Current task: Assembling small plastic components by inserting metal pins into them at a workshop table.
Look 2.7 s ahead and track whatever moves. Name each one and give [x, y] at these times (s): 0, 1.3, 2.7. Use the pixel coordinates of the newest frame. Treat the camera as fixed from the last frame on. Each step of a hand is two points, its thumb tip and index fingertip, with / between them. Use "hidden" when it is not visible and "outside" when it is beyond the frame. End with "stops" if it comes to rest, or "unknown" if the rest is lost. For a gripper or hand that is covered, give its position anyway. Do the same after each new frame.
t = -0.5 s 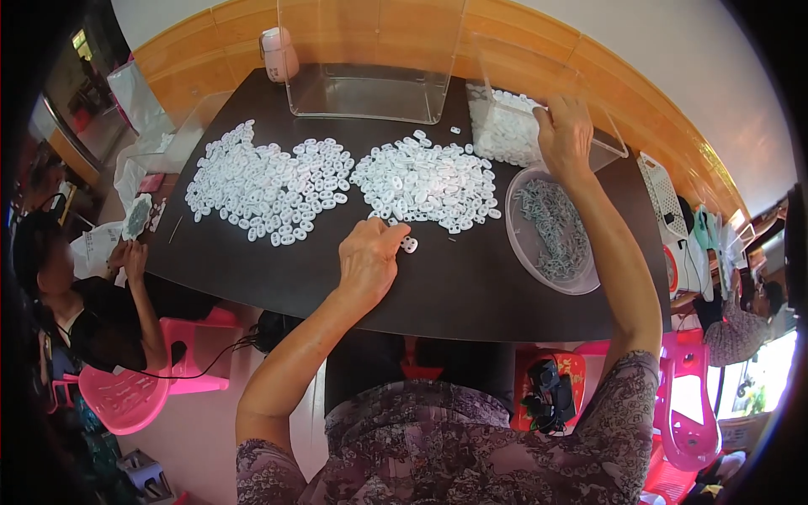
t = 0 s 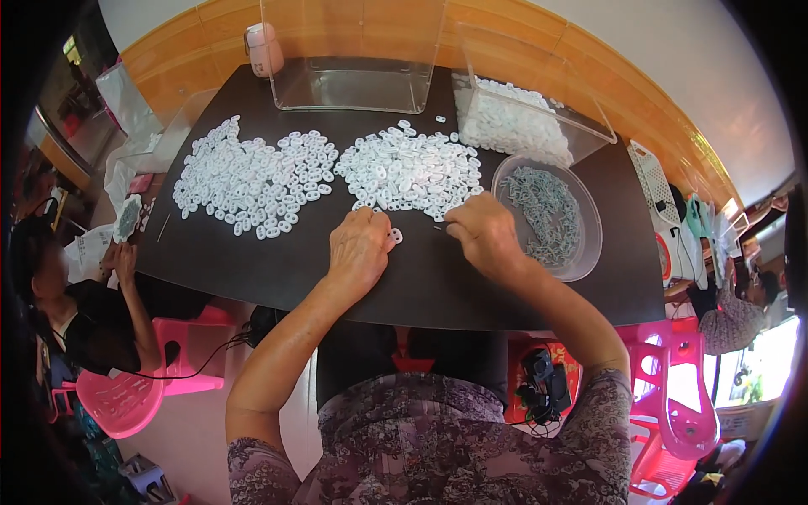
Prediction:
small white plastic component: hidden [385, 263] [371, 282]
small metal pin: [439, 227] [402, 257] [380, 280]
left hand: [391, 240]/[384, 232] [374, 252]/[381, 254] [372, 283]/[378, 278]
right hand: [453, 227]/[452, 222] [408, 262]/[408, 246] [384, 280]/[384, 267]

